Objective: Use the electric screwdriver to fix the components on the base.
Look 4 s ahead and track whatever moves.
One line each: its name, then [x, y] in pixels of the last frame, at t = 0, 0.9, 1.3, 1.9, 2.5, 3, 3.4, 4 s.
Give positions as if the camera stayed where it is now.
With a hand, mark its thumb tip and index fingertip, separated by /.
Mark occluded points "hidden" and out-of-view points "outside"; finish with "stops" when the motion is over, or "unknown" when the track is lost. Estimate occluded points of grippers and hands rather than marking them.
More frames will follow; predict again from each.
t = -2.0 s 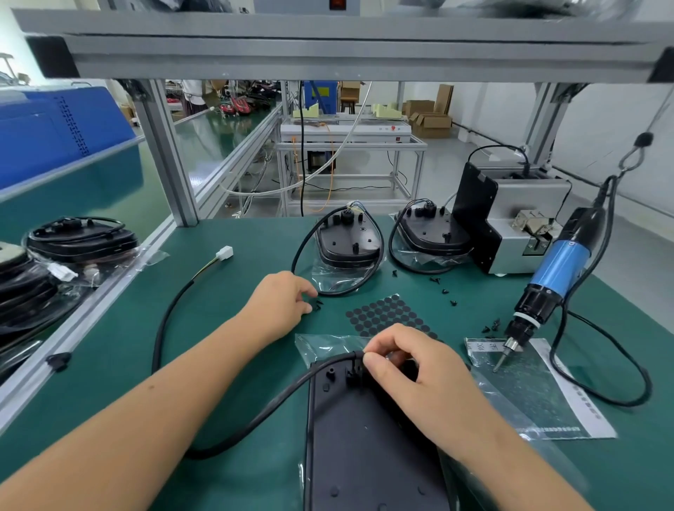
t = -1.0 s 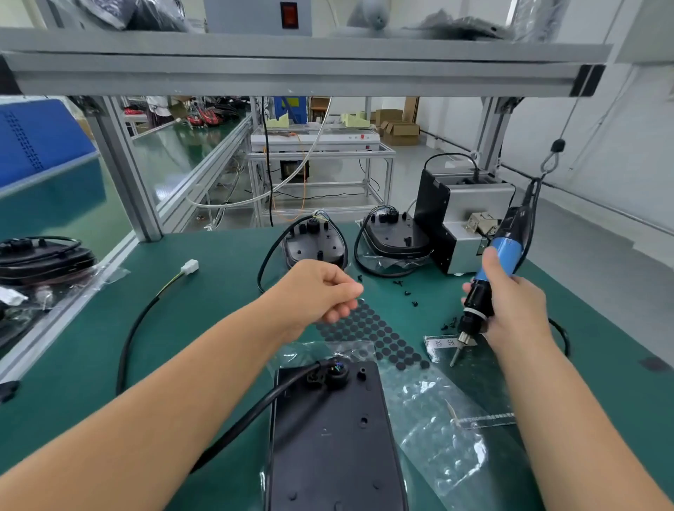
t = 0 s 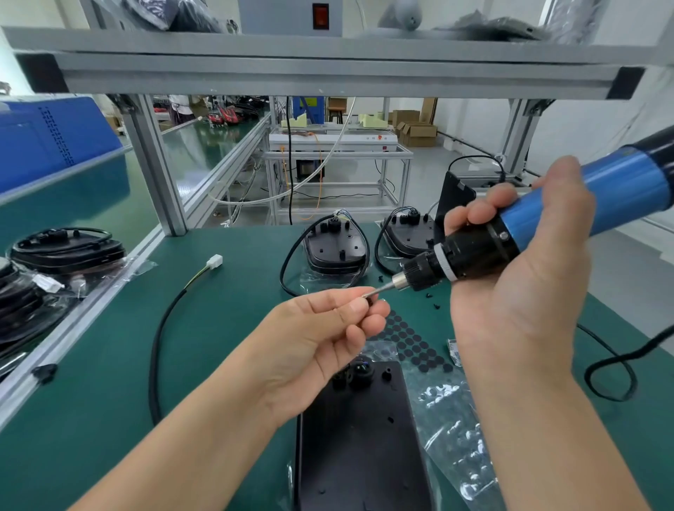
blue and black electric screwdriver: [569, 205] [560, 186] [518, 212] [434, 235] [408, 240] [377, 239] [344, 231] [358, 222]
small black screw: [366, 298] [365, 306] [357, 334] [342, 360] [328, 363] stops
left hand: [367, 312]/[384, 299] [360, 306]/[376, 287] [350, 360]/[343, 369] [340, 350]/[336, 366] [341, 351]/[337, 362] [342, 351]/[331, 366] [340, 351]/[325, 371] [338, 353]/[332, 367]
right hand: [531, 189]/[514, 209] [527, 143]/[531, 122] [484, 182]/[495, 155] [394, 230]/[411, 204] [376, 236]/[396, 191] [341, 252]/[343, 242] [319, 249]/[316, 208] [318, 237]/[313, 178]

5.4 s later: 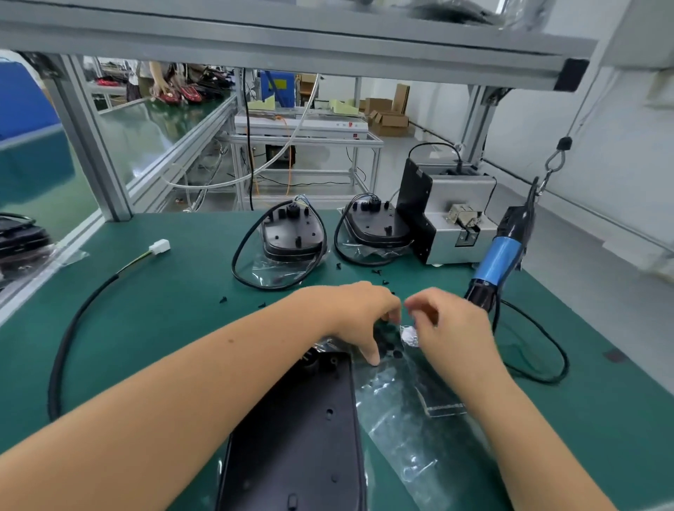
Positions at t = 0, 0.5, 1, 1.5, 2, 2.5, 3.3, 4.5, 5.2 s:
clear sheet of black round pads: [388, 342] [385, 345] [387, 343] [369, 337] [364, 332] [360, 334] [358, 334] [324, 332] [324, 332]
small black round pad: hidden hidden hidden [389, 333] [385, 326] [380, 325] [378, 324] [329, 405] [324, 405]
left hand: [379, 359]/[397, 319] [377, 375]/[396, 323] [381, 365]/[394, 327] [382, 323]/[386, 327] [374, 307]/[370, 317] [377, 318]/[372, 325] [376, 311]/[375, 321] [343, 282]/[348, 267] [346, 296]/[348, 286]
right hand: [417, 308]/[404, 304] [372, 371]/[409, 331] [372, 360]/[409, 329] [393, 337]/[398, 336] [386, 330]/[379, 316] [384, 330]/[375, 321] [383, 329]/[381, 330] [323, 408]/[320, 408] [323, 403]/[315, 403]

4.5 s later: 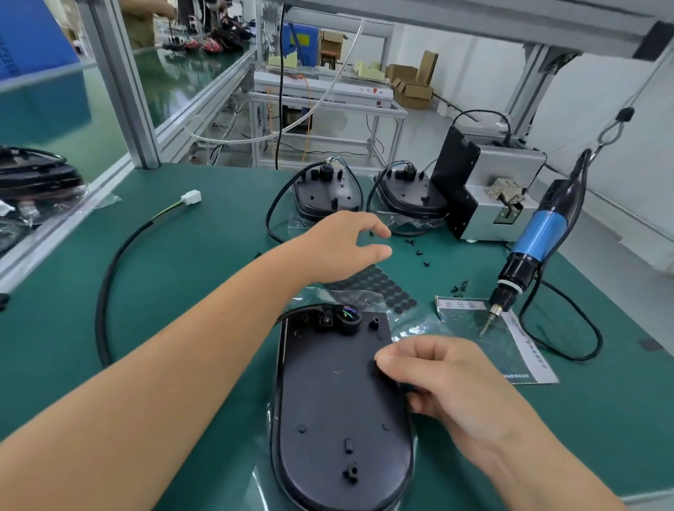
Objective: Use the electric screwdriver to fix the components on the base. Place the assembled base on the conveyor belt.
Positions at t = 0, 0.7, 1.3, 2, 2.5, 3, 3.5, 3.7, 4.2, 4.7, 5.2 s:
black oval base with cable: [341, 402] [341, 402] [341, 402] [341, 402] [340, 397] [325, 441] [340, 407] [316, 390] [189, 296] outside outside
left hand: [389, 246]/[392, 232] [392, 259]/[392, 250] [389, 266]/[392, 256] [321, 253]/[327, 242] [124, 263]/[120, 274] [344, 232]/[341, 249] [265, 293]/[254, 320] [257, 285]/[273, 310] [153, 229]/[166, 252] outside unknown
right hand: [371, 364]/[368, 363] [371, 359]/[367, 358] [369, 364]/[368, 365] [385, 337]/[393, 330] [382, 334]/[387, 336] [294, 318]/[303, 299] [376, 372]/[381, 335] [352, 349]/[352, 294] [243, 260]/[238, 243] [275, 271]/[264, 293] [275, 276]/[262, 270]

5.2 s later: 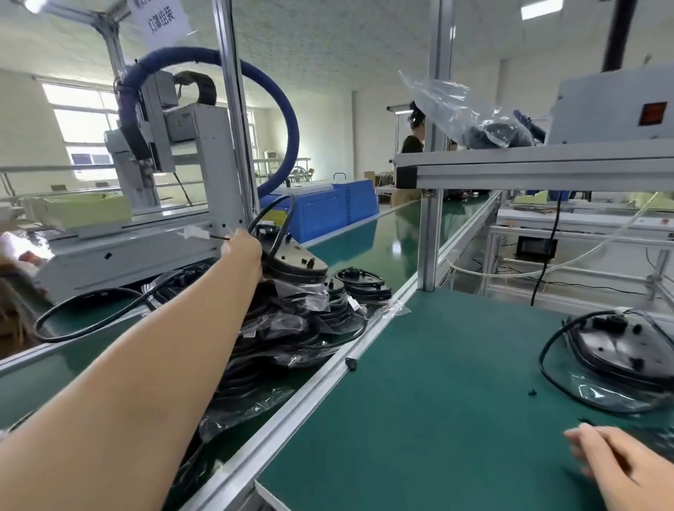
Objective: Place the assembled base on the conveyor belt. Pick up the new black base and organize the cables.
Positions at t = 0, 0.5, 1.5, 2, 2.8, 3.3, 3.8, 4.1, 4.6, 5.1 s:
black oval base with cable: [301, 268] [295, 270] [300, 234] [338, 260] [345, 271] stops
black oval base with cable: [623, 351] [623, 351] [623, 351] [623, 351] [623, 351] [623, 351] [655, 345] [662, 331] outside outside
right hand: [571, 424]/[557, 412] [569, 431]/[558, 415] [554, 422]/[548, 416] unknown

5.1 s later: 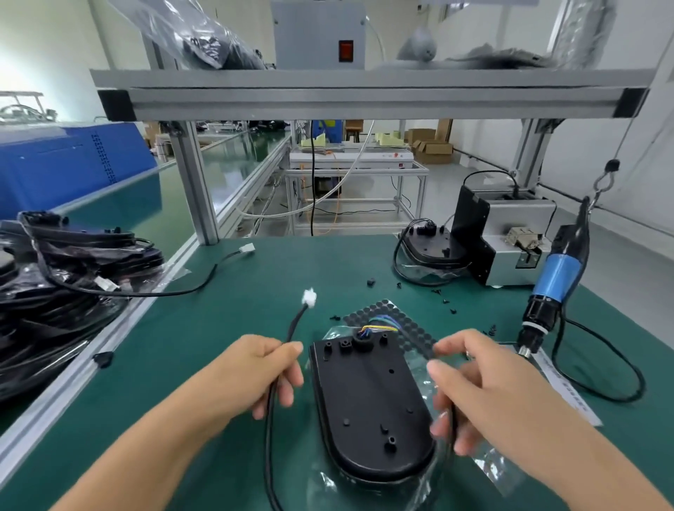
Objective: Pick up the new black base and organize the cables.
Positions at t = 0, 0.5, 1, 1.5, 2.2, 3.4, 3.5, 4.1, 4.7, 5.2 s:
left hand: [304, 342]/[300, 382] [315, 258]/[326, 281] [275, 266]/[293, 276] [272, 282]/[272, 303] [267, 278]/[280, 315] [273, 340]/[276, 375] [270, 334]/[287, 335] [260, 231]/[287, 235] [193, 215]/[205, 233] [219, 298]/[236, 311]
right hand: [431, 355]/[426, 348] [305, 310]/[294, 326] unknown

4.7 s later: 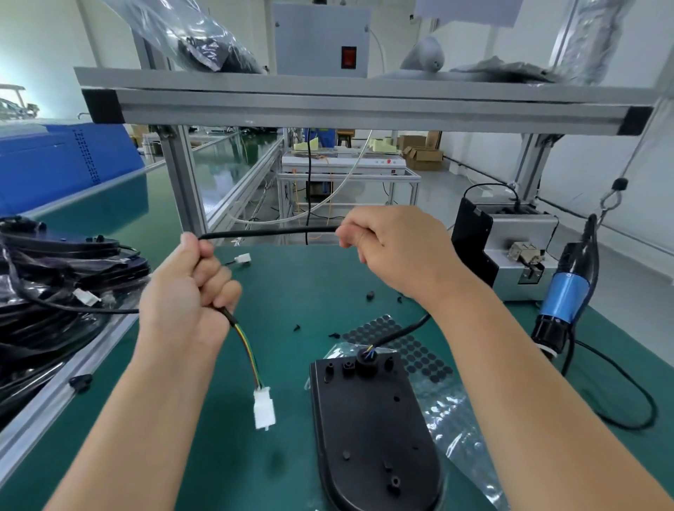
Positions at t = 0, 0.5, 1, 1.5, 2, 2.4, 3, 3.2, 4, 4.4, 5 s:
black oval base with cable: [375, 430] [375, 430] [374, 429] [369, 427] [374, 429] [427, 440] [409, 408] [399, 419] [397, 469] [395, 476] [400, 476]
small black cable clip: [370, 295] [370, 295] [370, 295] [370, 295] [370, 295] [370, 295] hidden hidden [309, 342] [328, 354] [361, 376]
left hand: [185, 228]/[199, 249] [211, 313]/[229, 328] [353, 310]/[367, 314] [285, 320]/[290, 310] [327, 333]/[334, 328] [334, 332]/[341, 321] [378, 298]/[384, 275] [367, 302]/[369, 307] [305, 337]/[306, 329] [338, 322]/[356, 294] [353, 372]/[388, 366]
right hand: [336, 223]/[341, 245] [397, 280]/[377, 282] [352, 316]/[339, 324] [359, 319]/[344, 327] [387, 352]/[378, 353] [442, 360]/[434, 366] [420, 326]/[412, 329] [405, 346]/[400, 349] [377, 372]/[372, 358] [385, 391]/[340, 358] [376, 393]/[368, 384]

